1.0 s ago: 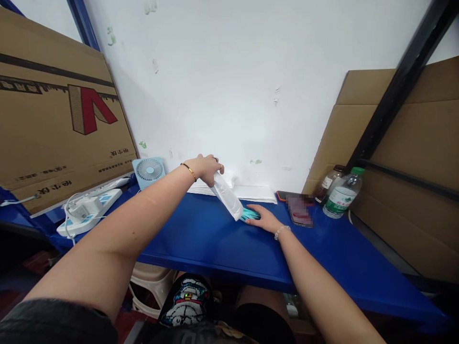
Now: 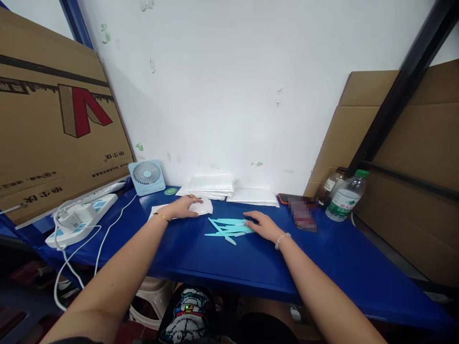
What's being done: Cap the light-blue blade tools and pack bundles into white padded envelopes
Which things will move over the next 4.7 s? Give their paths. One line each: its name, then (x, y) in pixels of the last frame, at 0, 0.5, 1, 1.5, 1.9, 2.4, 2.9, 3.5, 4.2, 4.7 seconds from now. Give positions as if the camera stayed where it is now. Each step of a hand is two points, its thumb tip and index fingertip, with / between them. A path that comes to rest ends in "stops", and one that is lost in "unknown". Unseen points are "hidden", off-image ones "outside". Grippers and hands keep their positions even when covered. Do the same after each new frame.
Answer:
white padded envelope: (184, 198) (175, 212) stops
right hand: (246, 224)/(242, 215) (252, 220)/(251, 222) (252, 212)/(252, 214) (248, 225)/(250, 223) (254, 215)/(257, 216) (258, 213)/(258, 211) (250, 218)/(253, 218) (256, 232)/(258, 228) (250, 217)/(253, 217) (247, 219)/(246, 218)

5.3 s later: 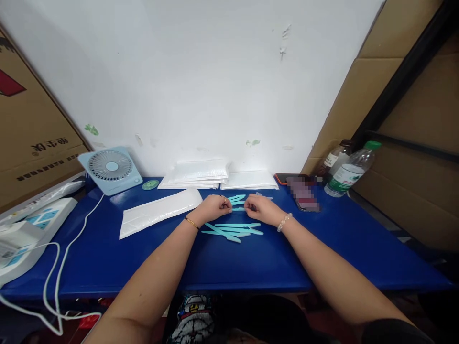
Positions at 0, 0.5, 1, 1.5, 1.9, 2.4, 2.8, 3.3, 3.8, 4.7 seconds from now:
left hand: (232, 211)/(231, 211) (232, 203)/(231, 205) (228, 201)/(228, 199) (238, 216)/(237, 214) (226, 201)/(227, 202) (239, 218)/(236, 218) (233, 205)/(231, 207) (227, 204)/(226, 202) (234, 214)/(231, 217) (221, 239)/(222, 234)
right hand: (249, 210)/(247, 212) (248, 205)/(248, 204) (255, 219)/(253, 216) (254, 218)/(253, 217) (259, 204)/(260, 204) (252, 223)/(254, 222) (256, 207)/(257, 207) (245, 228)/(246, 224) (246, 218)/(248, 220) (254, 207)/(254, 209)

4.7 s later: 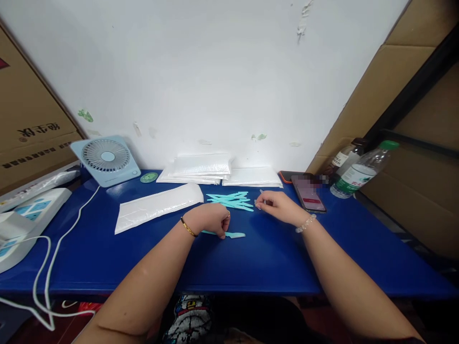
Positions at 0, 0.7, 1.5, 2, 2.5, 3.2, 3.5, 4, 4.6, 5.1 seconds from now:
light-blue blade tool: (225, 234) (227, 200) (230, 201) (231, 202) (233, 207) (232, 231) stops
left hand: (222, 239)/(224, 233) (233, 205)/(231, 205) (238, 207)/(235, 206) (238, 208)/(235, 206) (240, 214)/(236, 212) (229, 204)/(229, 204) (232, 199)/(229, 202) (235, 198)/(231, 201) stops
right hand: (259, 206)/(258, 208) (267, 192)/(265, 188) (261, 192)/(262, 196) (257, 194)/(258, 197) (252, 202)/(253, 206) (259, 203)/(259, 205) (261, 195)/(257, 193) (263, 191)/(262, 192) stops

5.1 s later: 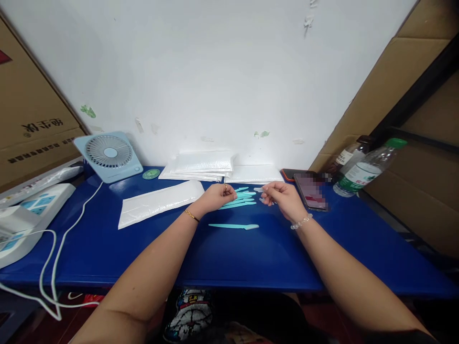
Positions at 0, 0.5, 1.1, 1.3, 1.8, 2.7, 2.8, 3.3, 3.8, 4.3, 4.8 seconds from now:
left hand: (239, 198)/(234, 200) (238, 197)/(235, 199) (240, 212)/(237, 213) (237, 229)/(238, 216) (237, 221)/(236, 213) (232, 198)/(230, 200) (233, 198)/(230, 200) (236, 202)/(233, 205) (232, 204)/(231, 204) (228, 197)/(227, 199) (232, 200)/(231, 202)
right hand: (263, 188)/(263, 192) (267, 186)/(267, 190) (253, 206)/(255, 209) (254, 218)/(254, 215) (263, 206)/(262, 205) (266, 191)/(265, 190) (266, 191)/(264, 191) (260, 199)/(257, 197) (268, 199)/(268, 200) (265, 196)/(263, 198) (259, 200)/(257, 202)

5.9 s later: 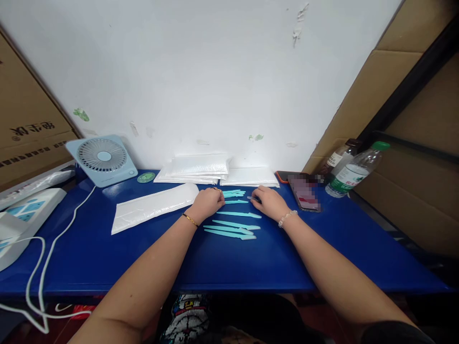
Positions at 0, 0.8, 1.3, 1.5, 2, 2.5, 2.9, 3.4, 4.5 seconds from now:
right hand: (254, 199)/(254, 199) (249, 206)/(245, 209) (257, 200)/(259, 200) (257, 203)/(255, 204) (254, 201)/(249, 203) (267, 193)/(263, 194) (270, 201)/(270, 203) (261, 200)/(259, 202) (257, 196)/(255, 197)

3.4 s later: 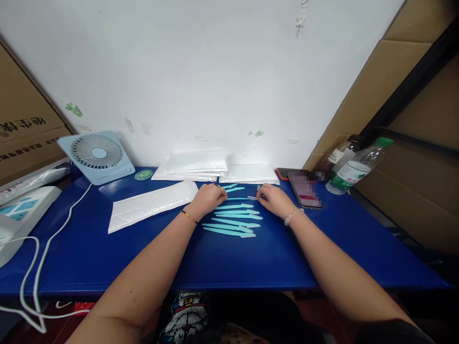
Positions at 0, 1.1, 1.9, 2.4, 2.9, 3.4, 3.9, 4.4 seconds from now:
bundle of light-blue blade tools: (233, 221) (233, 221) (233, 221) (233, 221) (233, 221) (233, 221) (239, 214) (238, 210)
light-blue blade tool: hidden (229, 186) (229, 186) (228, 192) (235, 187) (241, 188) hidden hidden
left hand: (226, 196)/(223, 202) (220, 196)/(219, 198) (225, 194)/(223, 196) (218, 192)/(219, 195) (226, 192)/(228, 193) (231, 195)/(232, 195) (231, 230)/(234, 197) (234, 216)/(234, 211)
right hand: (261, 198)/(259, 200) (257, 194)/(255, 195) (253, 195)/(249, 197) (262, 197)/(260, 198) (269, 176)/(268, 174) (260, 180)/(257, 178) (249, 201)/(248, 194) (246, 216)/(243, 211)

